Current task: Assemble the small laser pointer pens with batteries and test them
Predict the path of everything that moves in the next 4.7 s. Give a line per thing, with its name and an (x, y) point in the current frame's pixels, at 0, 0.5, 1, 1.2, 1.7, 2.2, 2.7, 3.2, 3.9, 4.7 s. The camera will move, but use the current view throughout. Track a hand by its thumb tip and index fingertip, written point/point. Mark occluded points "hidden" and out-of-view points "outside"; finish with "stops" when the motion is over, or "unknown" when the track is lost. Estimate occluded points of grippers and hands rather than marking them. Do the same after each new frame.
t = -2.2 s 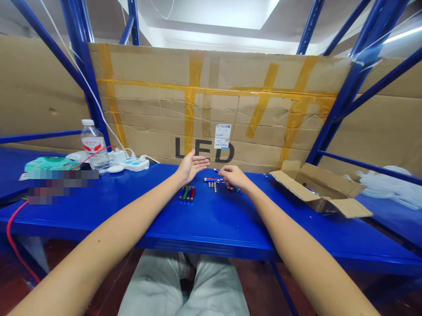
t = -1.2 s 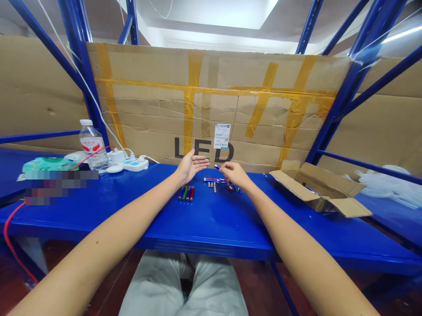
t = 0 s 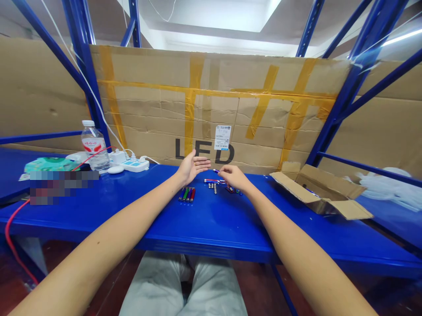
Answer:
blue laser pointer pen: (218, 171) (215, 170) (215, 170) (214, 169) (216, 166) (215, 170) (213, 178) (213, 179) (213, 178) hidden
left hand: (195, 149)/(207, 157) (214, 172)/(216, 171) (213, 169)/(212, 170) (211, 167)/(211, 169) (211, 165)/(211, 166) (210, 169)/(209, 170) (208, 176)/(208, 177) (210, 177)/(208, 179) (209, 177)/(210, 178) (191, 186)/(193, 188)
right hand: (218, 173)/(220, 176) (218, 173)/(216, 171) (221, 173)/(222, 170) (219, 172)/(221, 170) (221, 168)/(225, 169) (223, 171)/(221, 173) (221, 176)/(218, 177) (220, 179)/(219, 181) (219, 178)/(214, 179) (199, 191)/(190, 194)

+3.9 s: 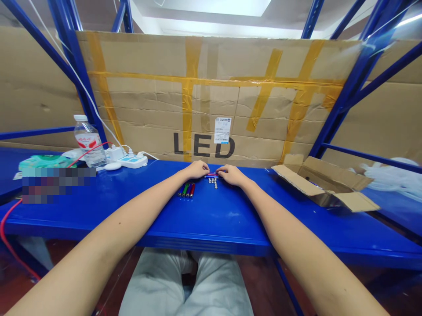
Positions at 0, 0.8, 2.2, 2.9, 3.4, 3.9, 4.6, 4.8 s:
red laser pointer pen: (193, 190) (192, 189) (224, 170) (224, 170) (219, 175) stops
left hand: (209, 172)/(210, 173) (191, 181)/(193, 184) (220, 197)/(217, 188) (209, 186)/(215, 191) (204, 187)/(212, 190) (204, 191)/(208, 193) (215, 176)/(217, 177) (215, 174)/(217, 174)
right hand: (219, 172)/(214, 173) (199, 186)/(190, 189) (225, 171)/(222, 167) (225, 170)/(222, 168) (220, 174)/(218, 175) (220, 179)/(218, 177) (217, 181)/(216, 180) (218, 181)/(214, 180)

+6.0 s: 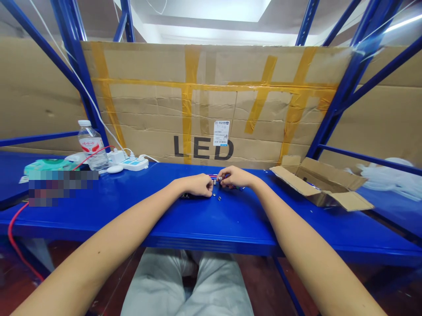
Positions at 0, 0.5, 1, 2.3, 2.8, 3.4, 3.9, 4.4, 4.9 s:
red laser pointer pen: (220, 180) (218, 179) (218, 179) (220, 180) (218, 177) (217, 172) (214, 169) stops
small silver button battery: (212, 192) (216, 175) hidden hidden hidden hidden hidden hidden hidden
left hand: (209, 194)/(209, 195) (215, 176)/(216, 176) (212, 181)/(215, 183) (216, 178)/(220, 180) (216, 197)/(223, 196) (208, 172)/(209, 172) (210, 170)/(210, 170) (212, 166)/(211, 167) (213, 167)/(212, 168)
right hand: (225, 184)/(220, 182) (223, 184)/(219, 183) (224, 185)/(219, 183) (222, 186)/(220, 184) (223, 184)/(218, 182) (220, 174)/(216, 174) (215, 173)/(212, 172) (215, 169)/(217, 168) (214, 170)/(217, 167)

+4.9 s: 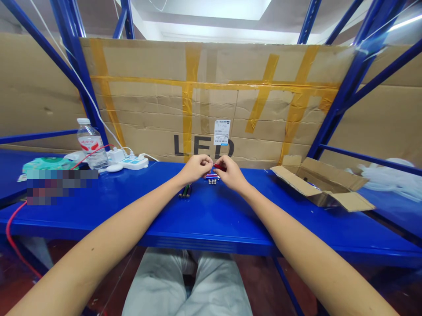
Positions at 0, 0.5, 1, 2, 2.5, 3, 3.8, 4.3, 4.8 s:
red laser pointer pen: (216, 166) (214, 166) (215, 167) (187, 159) (196, 162) (212, 170) (213, 167) stops
pen end cap with keychain: hidden hidden hidden (225, 180) (223, 172) (217, 170) (217, 168) hidden hidden
left hand: (214, 166)/(212, 167) (213, 169)/(212, 169) (212, 169)/(213, 170) (191, 150)/(188, 149) (201, 156)/(200, 158) (214, 171)/(216, 173) (215, 169)/(213, 165) (215, 174)/(216, 161) (213, 167)/(211, 166)
right hand: (215, 170)/(218, 167) (216, 167)/(217, 174) (216, 170)/(218, 170) (228, 186)/(230, 186) (219, 171)/(225, 174) (213, 170)/(218, 174) (219, 168)/(213, 172) (220, 168)/(213, 169) (220, 166)/(215, 166)

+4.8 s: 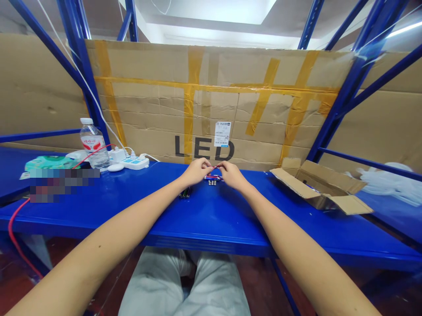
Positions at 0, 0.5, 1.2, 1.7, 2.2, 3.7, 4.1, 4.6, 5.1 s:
left hand: (213, 168)/(211, 167) (213, 163)/(211, 166) (189, 143)/(206, 156) (190, 145)/(204, 154) stops
right hand: (220, 167)/(215, 168) (214, 172)/(213, 172) (221, 167)/(217, 172) (221, 167)/(218, 172) (220, 167)/(217, 173) (219, 168)/(217, 174) (219, 168)/(217, 174) stops

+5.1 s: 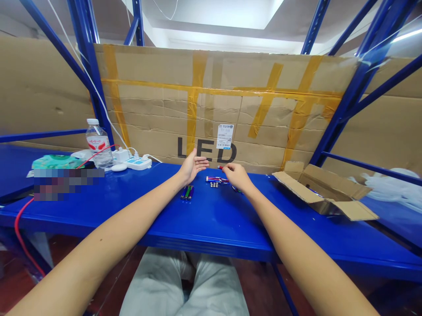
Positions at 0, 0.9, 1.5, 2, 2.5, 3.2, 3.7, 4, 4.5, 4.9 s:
red laser pointer pen: (222, 168) (220, 171) (222, 169) (221, 170) (221, 168) (218, 170) (217, 170) (215, 173) stops
left hand: (195, 148)/(207, 156) (195, 148)/(207, 156) (196, 149)/(208, 158) (195, 149)/(208, 158) (197, 148)/(207, 158) (213, 169)/(215, 170) (211, 170)/(212, 171) (209, 174)/(210, 174) stops
right hand: (225, 169)/(223, 174) (222, 171)/(222, 178) (222, 169)/(221, 175) (223, 170)/(220, 175) (223, 167)/(221, 173) (223, 174)/(222, 168) (224, 171)/(224, 173) (226, 174)/(222, 176) (222, 177)/(219, 179) (223, 176)/(219, 178)

